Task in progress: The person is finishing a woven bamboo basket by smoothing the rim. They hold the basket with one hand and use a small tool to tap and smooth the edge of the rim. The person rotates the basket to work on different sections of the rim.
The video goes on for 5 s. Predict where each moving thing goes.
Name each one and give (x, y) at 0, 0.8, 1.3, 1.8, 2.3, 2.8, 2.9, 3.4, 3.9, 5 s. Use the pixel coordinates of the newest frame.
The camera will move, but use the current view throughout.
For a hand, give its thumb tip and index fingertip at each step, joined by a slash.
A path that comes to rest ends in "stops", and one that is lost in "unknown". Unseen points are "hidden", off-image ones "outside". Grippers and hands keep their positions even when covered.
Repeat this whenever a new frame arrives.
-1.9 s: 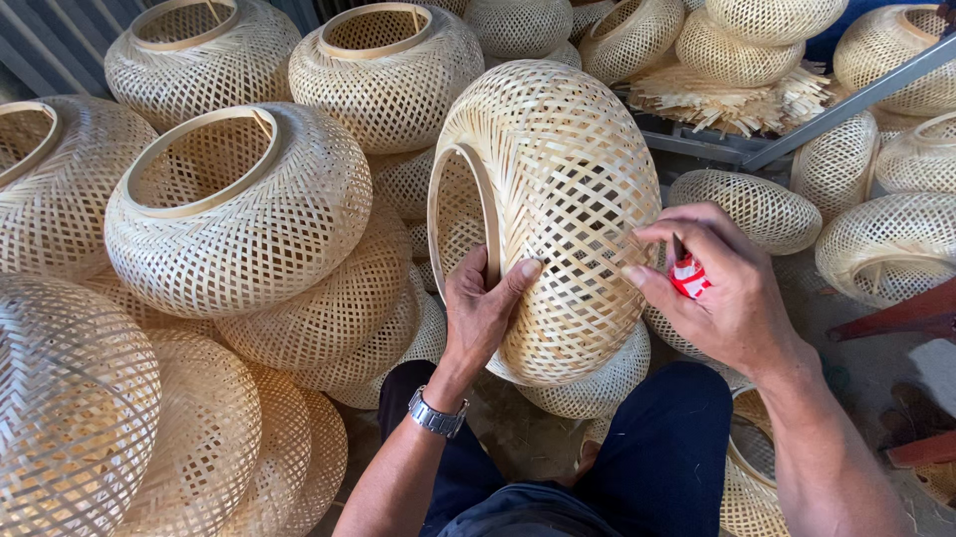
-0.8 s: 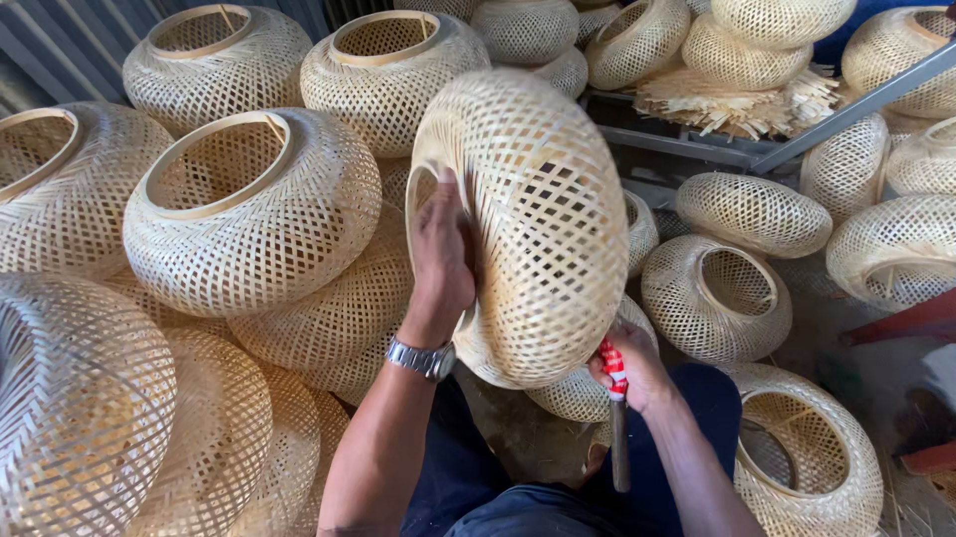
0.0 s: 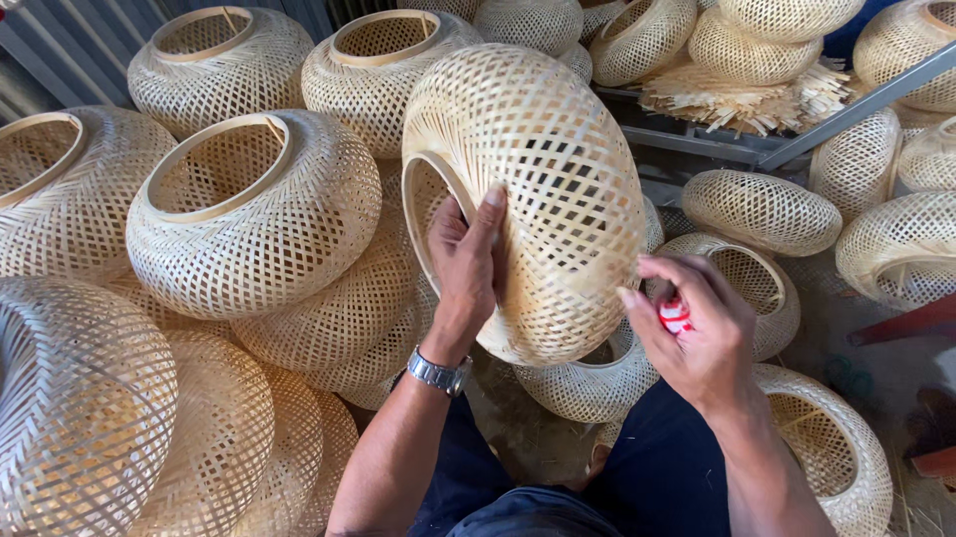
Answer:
round woven bamboo basket: (524, 204) (520, 210) (507, 214) (503, 208) (508, 224) (512, 227) (512, 225) (524, 221) (533, 232) (544, 250)
knife with red-and-white wrapping: (677, 318) (629, 300) (629, 304) (702, 354) (672, 363) (610, 316) (603, 314) (696, 330) (646, 308) (689, 309)
left hand: (490, 200)/(495, 184) (529, 213)/(522, 220) (517, 207)/(497, 189) (527, 209)/(503, 198) (518, 207)/(503, 194) (517, 202)/(508, 191) (521, 201)/(509, 191) (481, 215)/(498, 206) (509, 229)/(521, 236) (499, 246)/(507, 235)
right hand: (631, 296)/(647, 267) (606, 292)/(625, 269) (610, 320)/(622, 272) (599, 318)/(582, 253) (602, 350)/(568, 307) (603, 339)/(592, 258) (601, 341)/(582, 257) (697, 270)/(707, 218) (611, 299)/(628, 271) (640, 300)/(654, 268)

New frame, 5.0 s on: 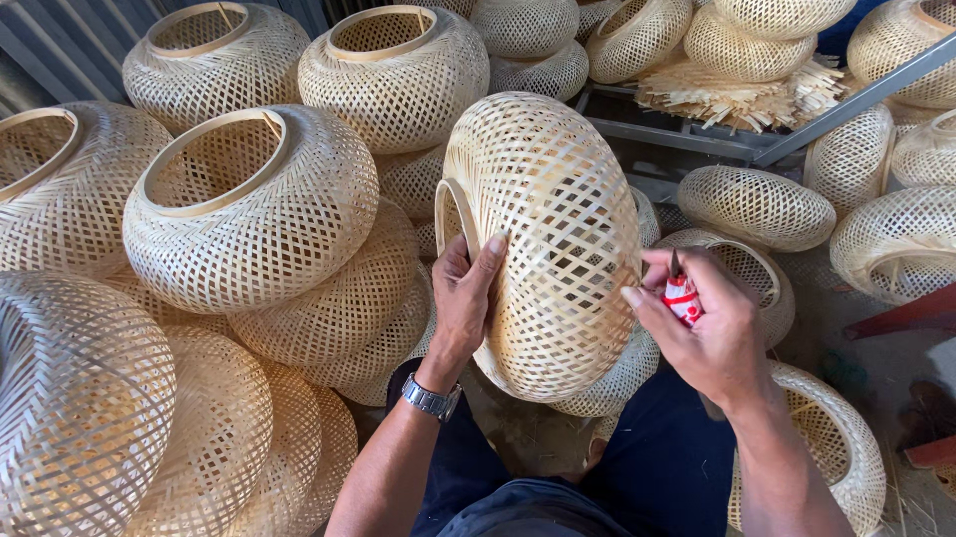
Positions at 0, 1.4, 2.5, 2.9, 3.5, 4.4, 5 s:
round woven bamboo basket: (539, 246) (538, 249) (613, 208) (559, 201) (563, 198) (554, 202) (569, 217)
knife with red-and-white wrapping: (683, 303) (679, 305) (611, 423) (616, 382) (709, 330) (668, 302) (726, 311)
left hand: (495, 242)/(502, 232) (495, 256)/(500, 244) (457, 174)/(519, 178) (523, 180)/(544, 179) (515, 172)/(530, 161) (557, 200)/(558, 187) (517, 193)/(533, 188)
right hand: (634, 294)/(648, 263) (629, 304)/(645, 266) (636, 304)/(605, 307) (627, 339)/(599, 345) (697, 297)/(681, 272) (639, 296)/(651, 266) (672, 294)/(701, 267)

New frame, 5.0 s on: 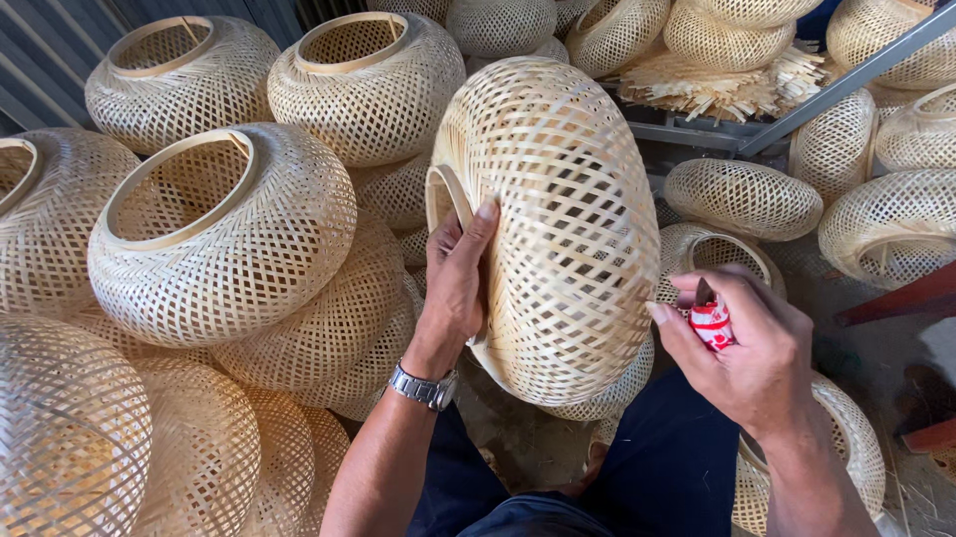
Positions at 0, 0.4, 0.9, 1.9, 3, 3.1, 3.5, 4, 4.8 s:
round woven bamboo basket: (544, 230) (549, 240) (548, 246) (529, 247) (484, 205) (482, 204) (483, 233) (501, 224) (526, 173)
knife with red-and-white wrapping: (713, 327) (687, 332) (653, 348) (676, 345) (621, 320) (617, 317) (674, 361) (672, 344) (647, 373)
left hand: (486, 209)/(504, 200) (475, 210)/(497, 206) (462, 212)/(489, 207) (423, 228)/(458, 207) (428, 236)/(434, 208) (432, 236)/(438, 209) (438, 239)/(443, 215) (430, 246)/(450, 222) (438, 226)/(454, 256)
right hand: (655, 310)/(684, 280) (636, 321)/(661, 290) (596, 353)/(607, 306) (641, 344)/(650, 311) (595, 334)/(620, 246) (594, 333)/(608, 256) (596, 334)/(586, 287) (661, 289)/(656, 242) (645, 311)/(612, 290)

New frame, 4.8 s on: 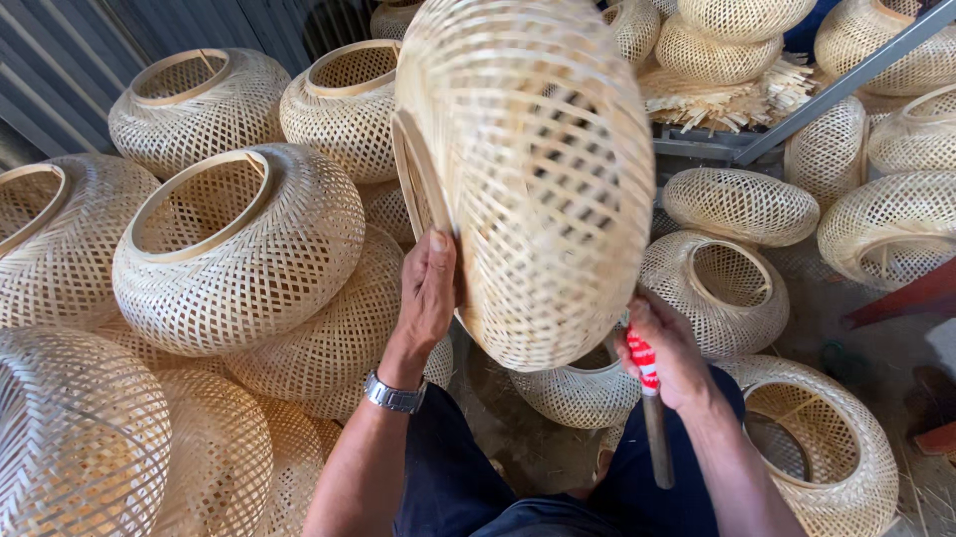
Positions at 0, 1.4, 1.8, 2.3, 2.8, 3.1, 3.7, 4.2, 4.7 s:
round woven bamboo basket: (523, 179) (528, 249) (529, 244) (561, 251) (552, 257) (534, 272) (508, 256) (493, 244) (494, 248)
knife with red-and-white wrapping: (645, 367) (611, 400) (598, 402) (593, 440) (591, 420) (591, 424) (681, 321) (646, 308) (640, 310)
left hand: (441, 231)/(458, 259) (499, 236)/(514, 220) (576, 275)/(568, 255) (617, 307)/(607, 313) (582, 302)/(550, 261) (559, 274)/(551, 256) (572, 295)/(568, 280) (593, 309)/(583, 291) (593, 313)/(580, 303)
right hand: (641, 307)/(609, 289) (605, 348)/(588, 365) (597, 347)/(567, 355) (628, 328)/(626, 335) (614, 328)/(588, 313) (607, 353)/(586, 349) (635, 329)/(640, 286) (606, 297)/(610, 269) (607, 302)/(609, 274)

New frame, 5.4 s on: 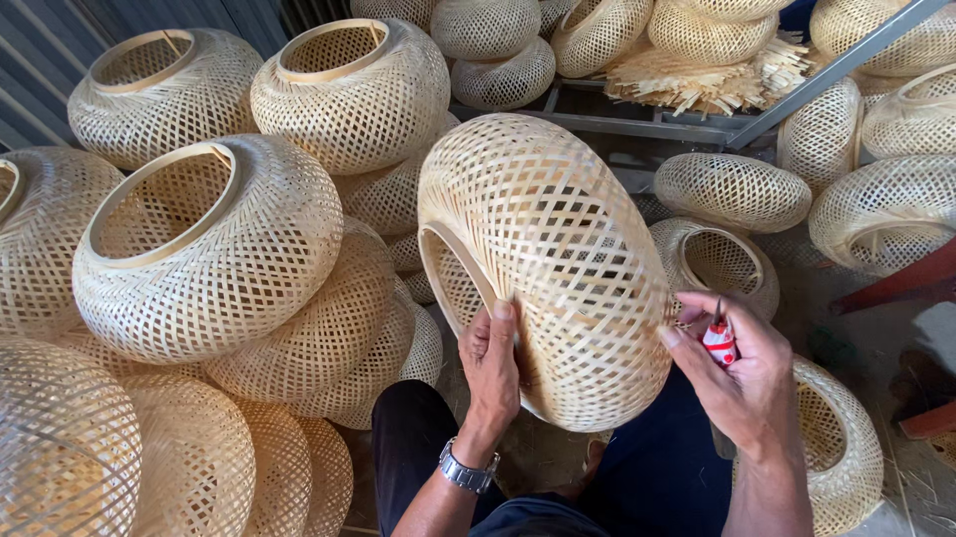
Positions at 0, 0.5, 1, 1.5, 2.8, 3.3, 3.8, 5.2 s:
round woven bamboo basket: (545, 272) (556, 283) (527, 297) (521, 297) (509, 274) (522, 282) (525, 286) (453, 279)
knife with red-and-white wrapping: (720, 343) (684, 350) (687, 343) (661, 330) (679, 338) (653, 342) (653, 337) (580, 348)
left hand: (501, 307)/(523, 295) (489, 308)/(510, 293) (496, 312)/(500, 282) (505, 307)/(515, 290) (487, 311)/(491, 278) (480, 312)/(492, 284) (489, 316)/(500, 286) (539, 341)/(521, 304)
right hand: (668, 333)/(684, 294) (640, 361)/(657, 295) (636, 333)/(651, 294) (619, 333)/(611, 303) (620, 329)/(630, 303) (603, 355)/(596, 310) (601, 360)/(596, 319) (554, 340)/(565, 325)

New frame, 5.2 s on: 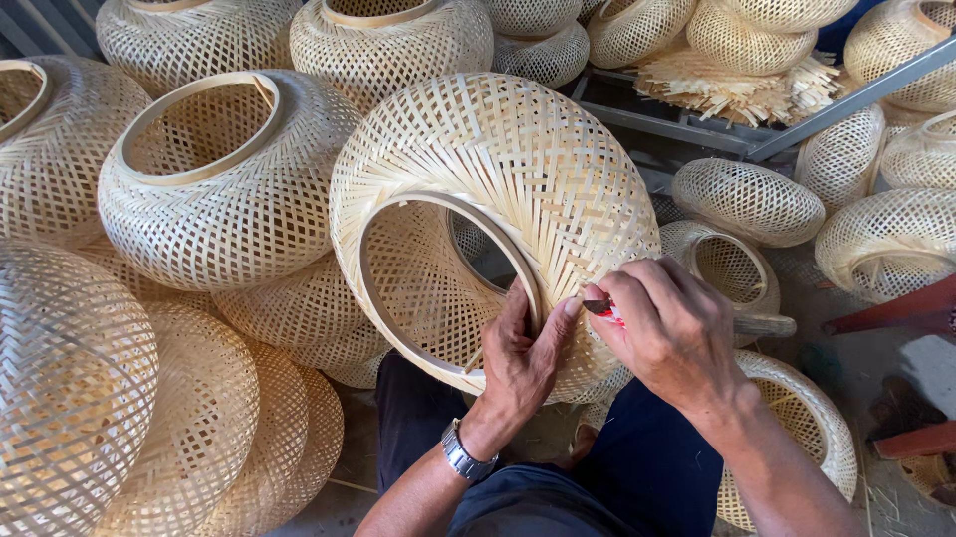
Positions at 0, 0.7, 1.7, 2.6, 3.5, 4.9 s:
round woven bamboo basket: (494, 236) (491, 242) (498, 236) (523, 241) (537, 209) (549, 199)
knife with red-and-white wrapping: (615, 315) (612, 313) (637, 337) (721, 335) (592, 392) (692, 299)
left hand: (573, 305)/(557, 269) (569, 306)/(555, 278) (564, 294)/(553, 264) (513, 274)/(516, 245) (462, 157)/(476, 148) (517, 148)/(518, 135)
right hand: (589, 306)/(605, 290) (586, 301)/(601, 287) (596, 326)/(592, 275) (694, 291)/(697, 263) (600, 340)/(573, 349) (651, 304)/(623, 232)

